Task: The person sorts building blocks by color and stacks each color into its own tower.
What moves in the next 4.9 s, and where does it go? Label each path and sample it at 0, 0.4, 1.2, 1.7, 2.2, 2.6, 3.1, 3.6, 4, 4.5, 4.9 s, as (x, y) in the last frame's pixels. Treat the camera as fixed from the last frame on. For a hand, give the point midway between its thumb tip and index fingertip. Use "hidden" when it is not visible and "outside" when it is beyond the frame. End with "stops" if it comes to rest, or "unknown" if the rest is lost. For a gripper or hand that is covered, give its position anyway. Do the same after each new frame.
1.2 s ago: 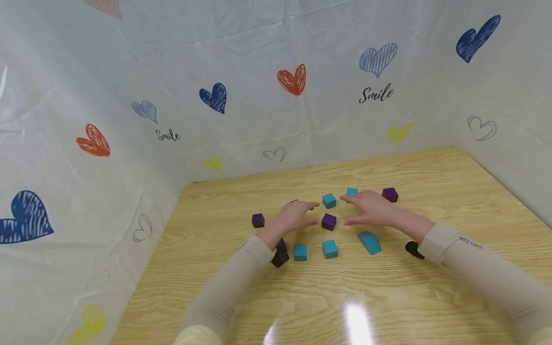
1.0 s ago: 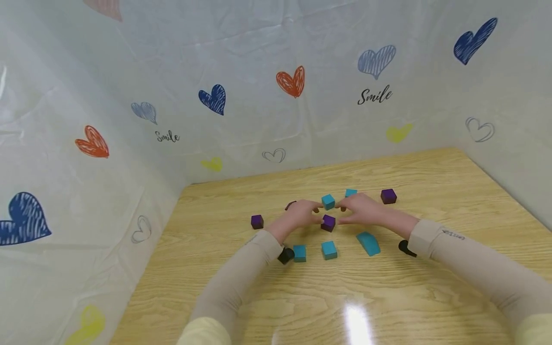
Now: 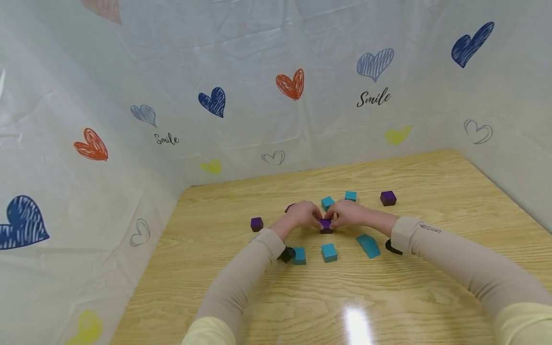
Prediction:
purple cube block: (388, 198) (388, 198) (388, 198) (388, 198) (388, 198) (388, 198) (387, 199) (388, 199) (382, 201) (367, 208) (356, 214)
right hand: (326, 226) (323, 224) (322, 224) (327, 217) (365, 191) (383, 193) (388, 197) (388, 198) (383, 200) (368, 208) (356, 213)

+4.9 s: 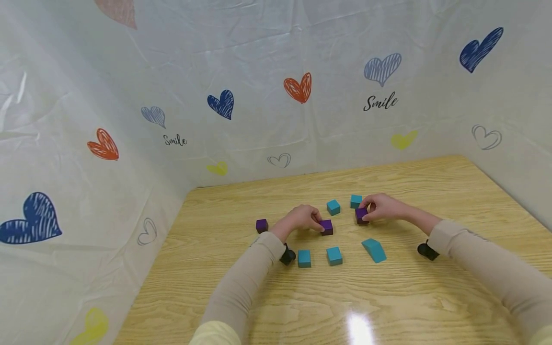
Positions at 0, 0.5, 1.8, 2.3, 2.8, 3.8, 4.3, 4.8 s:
purple cube block: (362, 217) (350, 222) (337, 226) stops
left hand: (321, 229) (320, 229) (321, 229) (321, 229) (322, 229) (322, 229) (322, 230) (303, 207)
right hand: (362, 216) (349, 222) (337, 228) (337, 227) (336, 227) (340, 229) stops

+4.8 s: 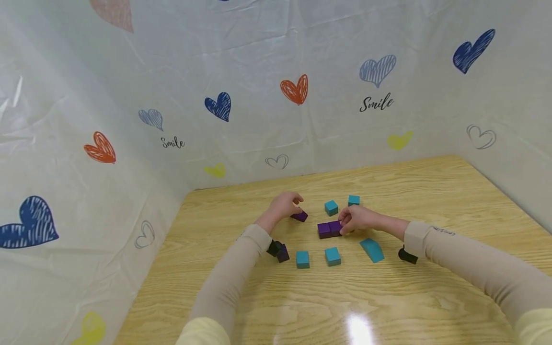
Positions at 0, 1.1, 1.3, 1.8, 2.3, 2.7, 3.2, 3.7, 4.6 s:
purple cube block: (283, 253) (283, 253) (283, 253) (283, 252) (284, 249) (287, 241) (293, 230) (308, 222) (333, 219)
left hand: (301, 208) (284, 233) (281, 247) (279, 252) (280, 249) (283, 242) (290, 232) (307, 223) (331, 219)

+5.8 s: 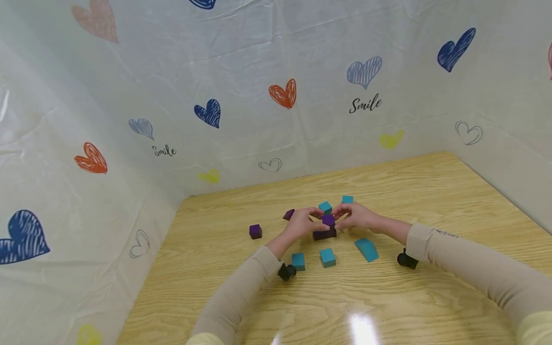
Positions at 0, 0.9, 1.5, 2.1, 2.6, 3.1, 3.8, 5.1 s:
purple cube block: (255, 231) (255, 231) (255, 231) (255, 231) (255, 231) (256, 233) (260, 229) (285, 217)
left hand: (326, 221) (324, 223) (318, 219) (266, 207) (252, 222) (254, 232) (258, 230) (285, 218)

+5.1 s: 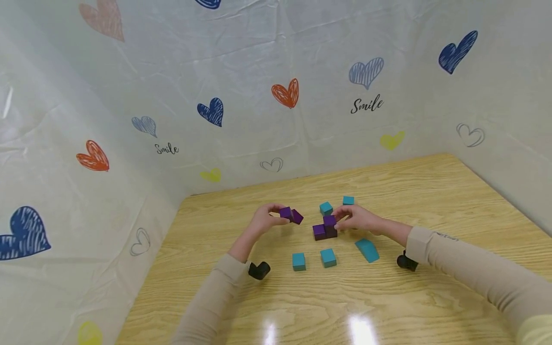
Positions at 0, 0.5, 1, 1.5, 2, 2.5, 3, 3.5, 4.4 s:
purple cube block: (286, 214) (300, 214) (313, 221) (316, 224) stops
left hand: (286, 216) (300, 216) (314, 223) (317, 227) (318, 227) (314, 224) (315, 224) (314, 224) (290, 213)

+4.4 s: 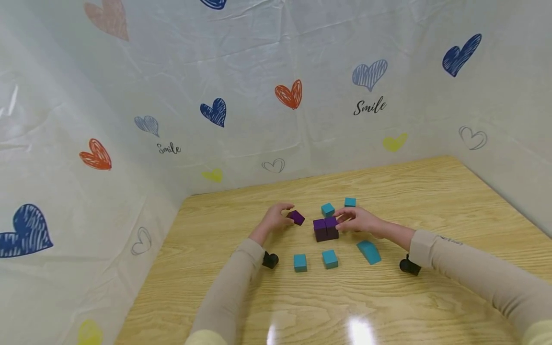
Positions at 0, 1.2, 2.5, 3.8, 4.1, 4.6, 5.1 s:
purple triangular block: (296, 218) (294, 214) (321, 212) (326, 219) stops
left hand: (292, 214) (291, 214) (319, 212) (326, 220) stops

